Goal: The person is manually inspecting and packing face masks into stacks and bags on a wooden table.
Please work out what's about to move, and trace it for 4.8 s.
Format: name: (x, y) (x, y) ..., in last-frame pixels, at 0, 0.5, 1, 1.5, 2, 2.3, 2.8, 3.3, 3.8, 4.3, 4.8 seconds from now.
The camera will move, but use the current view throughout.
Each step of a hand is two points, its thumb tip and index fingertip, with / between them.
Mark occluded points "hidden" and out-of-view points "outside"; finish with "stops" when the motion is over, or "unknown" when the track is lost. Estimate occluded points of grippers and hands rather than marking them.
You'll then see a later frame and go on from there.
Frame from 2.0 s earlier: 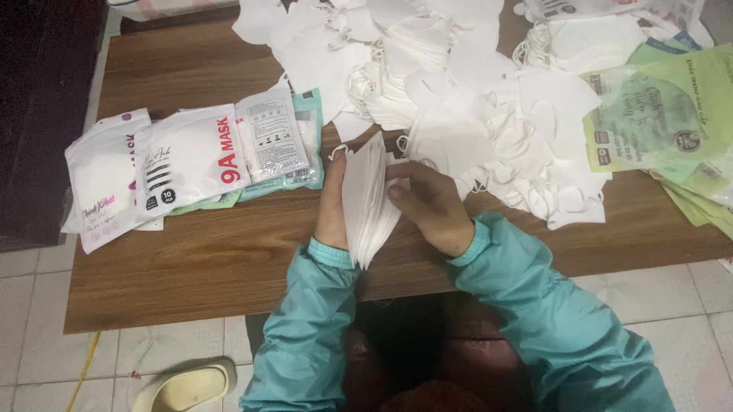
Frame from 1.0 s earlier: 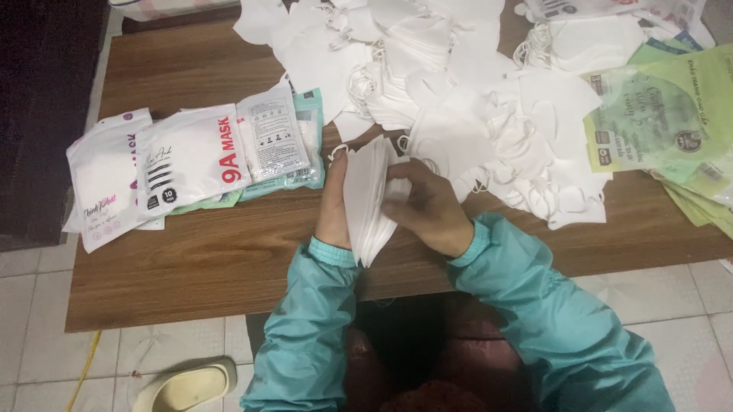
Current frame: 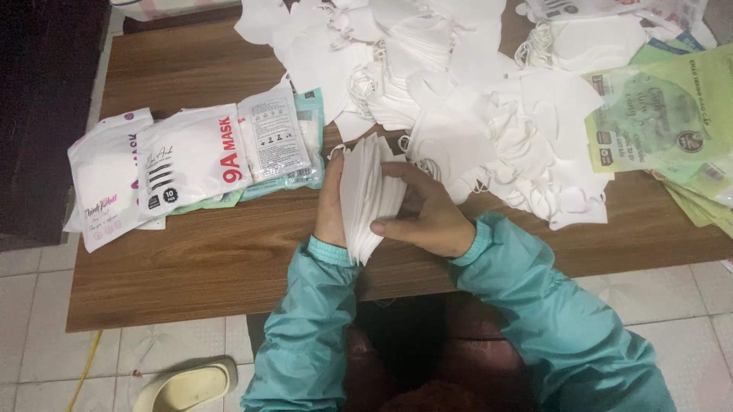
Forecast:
stack of white face masks: (368, 198) (374, 200) (376, 201) (373, 199) (379, 198) (380, 199) (381, 199) (393, 197) (354, 169) (324, 163) (236, 167)
yellow-green mask bag: (660, 116) (660, 116) (660, 116) (660, 116) (660, 116) (660, 116) (660, 116) (660, 116) (677, 115) (703, 118) (372, 166)
left hand: (347, 145)/(367, 140) (346, 149)/(364, 144) (346, 153)/(366, 149) (344, 150)/(366, 147) (351, 151)/(367, 149) (353, 151)/(368, 153) (349, 154)/(364, 157) (402, 177)/(388, 152) (337, 153)/(344, 142) (302, 154)/(311, 139) (213, 157)/(219, 135)
right hand: (375, 229)/(379, 168) (402, 175)/(388, 157) (397, 178)/(395, 150) (377, 214)/(384, 162) (383, 204)/(400, 140) (386, 198)/(396, 142) (406, 174)/(393, 150) (409, 170)/(420, 120) (647, 166)/(642, 160) (658, 110)/(660, 109) (369, 252)/(368, 248)

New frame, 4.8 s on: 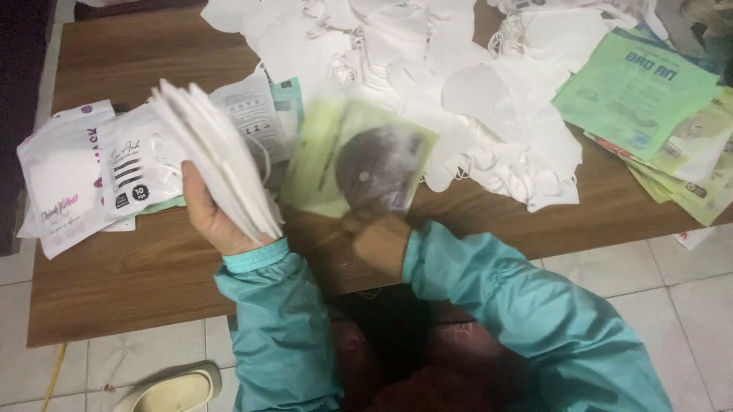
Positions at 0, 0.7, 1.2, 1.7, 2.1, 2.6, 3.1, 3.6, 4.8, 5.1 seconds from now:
stack of white face masks: (220, 160) (428, 143) (417, 153) (424, 151) (400, 245) (398, 242) (419, 188) (421, 215) (311, 247) (179, 124)
yellow-green mask bag: (360, 158) (361, 212) (391, 227) (325, 151) (374, 179) (376, 199) (391, 232) (358, 172) (325, 230) (174, 118)
left hand: (196, 150)/(199, 127) (318, 206)/(298, 198) (342, 202)/(336, 200) (290, 164)/(284, 153) (377, 179)/(360, 170) (357, 184)/(354, 162) (388, 186)/(378, 161) (408, 198)/(403, 175) (285, 260)/(279, 243) (182, 160)/(182, 123)
right hand: (357, 246)/(357, 242) (426, 130)/(434, 117) (418, 140)/(422, 127) (425, 134)/(425, 118) (413, 250)/(389, 233) (418, 247)/(408, 232) (417, 174)/(418, 152) (410, 181)/(399, 170) (388, 224)/(371, 212) (377, 228)/(364, 212)

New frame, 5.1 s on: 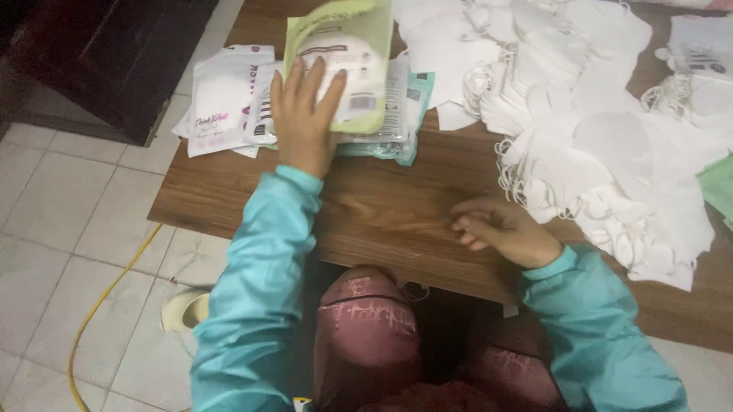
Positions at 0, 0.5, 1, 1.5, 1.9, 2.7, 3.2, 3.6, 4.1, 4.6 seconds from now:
stack of white face masks: (341, 71) (346, 96) stops
yellow-green mask bag: (337, 66) (345, 90) stops
small stack of white face masks: hidden hidden hidden hidden hidden (518, 185) (519, 183) (504, 183) (456, 136) (443, 121)
white face mask: hidden hidden hidden hidden hidden hidden hidden hidden (489, 177) (503, 158)
left hand: (326, 103)/(345, 71) (494, 167)/(515, 137) (497, 168)/(495, 156) (499, 160)/(501, 151) (492, 160)/(492, 151) (477, 154)/(479, 147) (476, 155)/(478, 147) (487, 156)/(490, 155) (428, 122)/(430, 114) (441, 117)/(444, 110)
right hand: (464, 223)/(453, 205) (547, 156)/(545, 147) (614, 157)/(610, 153) (563, 154)/(583, 135) (571, 160)/(575, 146) (529, 183)/(538, 162) (534, 181)/(542, 168) (508, 178)/(519, 165) (493, 184)/(516, 159) (530, 155)/(531, 147)

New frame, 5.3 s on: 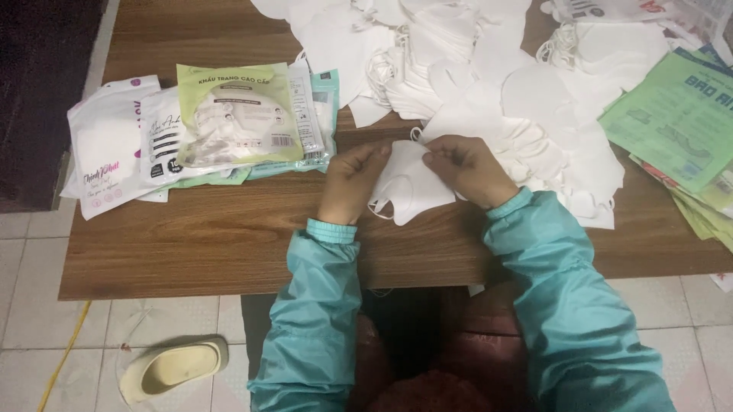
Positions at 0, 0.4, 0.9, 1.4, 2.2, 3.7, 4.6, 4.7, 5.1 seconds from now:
small stack of white face masks: (395, 181) (385, 162) (378, 159) (404, 181) (390, 161) (384, 165) (384, 157) (381, 149) (381, 149)
white face mask: hidden (448, 145) (455, 141) (420, 177) hidden hidden hidden hidden hidden
white face mask: hidden hidden hidden hidden (471, 134) (429, 142) hidden hidden hidden
left hand: (386, 144)/(396, 141) (365, 145)/(370, 138) (358, 145)/(363, 120) (387, 145)/(391, 138) (363, 146)/(374, 134) (357, 133)/(361, 124) (356, 140)/(352, 120) (349, 140)/(349, 119) (350, 140)/(357, 126)
right hand: (425, 158)/(418, 155) (456, 133)/(458, 126) (472, 128)/(474, 122) (429, 159)/(424, 154) (467, 146)/(470, 133) (464, 130)/(457, 126) (438, 144)/(443, 128) (437, 165)/(444, 135) (456, 158)/(448, 145)

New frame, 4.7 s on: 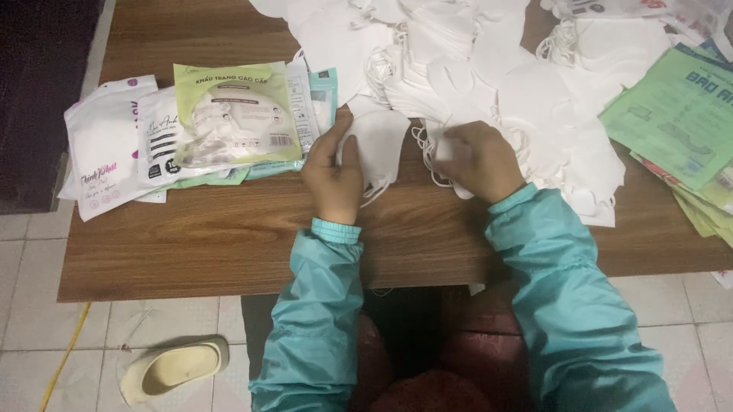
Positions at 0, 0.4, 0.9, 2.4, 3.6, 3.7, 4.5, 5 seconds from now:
small stack of white face masks: (379, 149) (379, 149) (378, 149) (378, 152) (382, 161) (381, 161) (406, 173) (387, 166)
white face mask: (458, 143) (462, 137) (464, 125) hidden hidden hidden hidden hidden
white face mask: hidden hidden hidden hidden (448, 148) (451, 141) (411, 169) hidden
left hand: (347, 140)/(347, 119) (348, 140)/(354, 126) (348, 138)/(353, 125) (351, 141)/(356, 127) (355, 148)/(365, 137) (355, 147)/(364, 136) (386, 146)/(385, 145) (357, 148)/(355, 123)
right hand: (436, 164)/(443, 134) (455, 157)/(447, 145) (522, 102)/(510, 99) (475, 121)/(473, 123) (469, 137)/(476, 126) (473, 126)/(478, 118) (427, 152)/(425, 151) (466, 150)/(490, 112)

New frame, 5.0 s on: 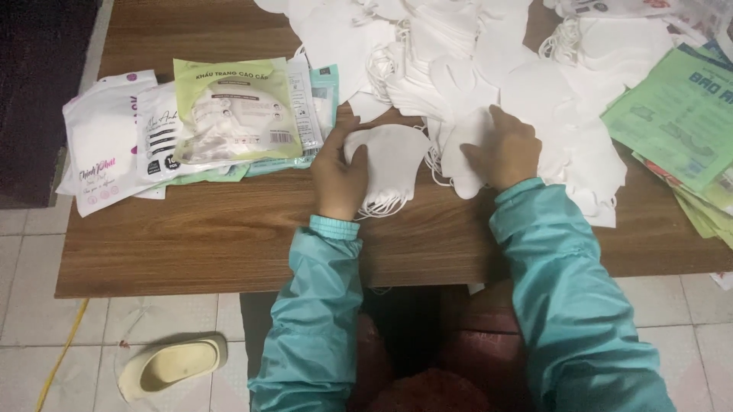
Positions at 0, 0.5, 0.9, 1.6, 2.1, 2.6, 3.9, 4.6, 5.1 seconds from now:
small stack of white face masks: (389, 164) (397, 169) (395, 169) (385, 165) (374, 148) (340, 123) (347, 130) (381, 156) (385, 158)
white face mask: (472, 137) (472, 148) (448, 123) (392, 154) hidden hidden hidden hidden hidden
left hand: (359, 146)/(357, 120) (368, 149)/(379, 131) (375, 143)/(379, 138) (359, 148)/(366, 151) (347, 140)/(348, 129) (298, 124)/(293, 108) (301, 124)/(299, 108) (354, 135)/(341, 108) (358, 139)/(358, 118)
right hand: (468, 148)/(492, 110) (470, 148)/(505, 116) (452, 136)/(461, 110) (385, 184)/(378, 172) (375, 185)/(376, 185) (418, 133)/(420, 121) (458, 164)/(451, 130) (465, 177)/(464, 146) (474, 171)/(470, 150)

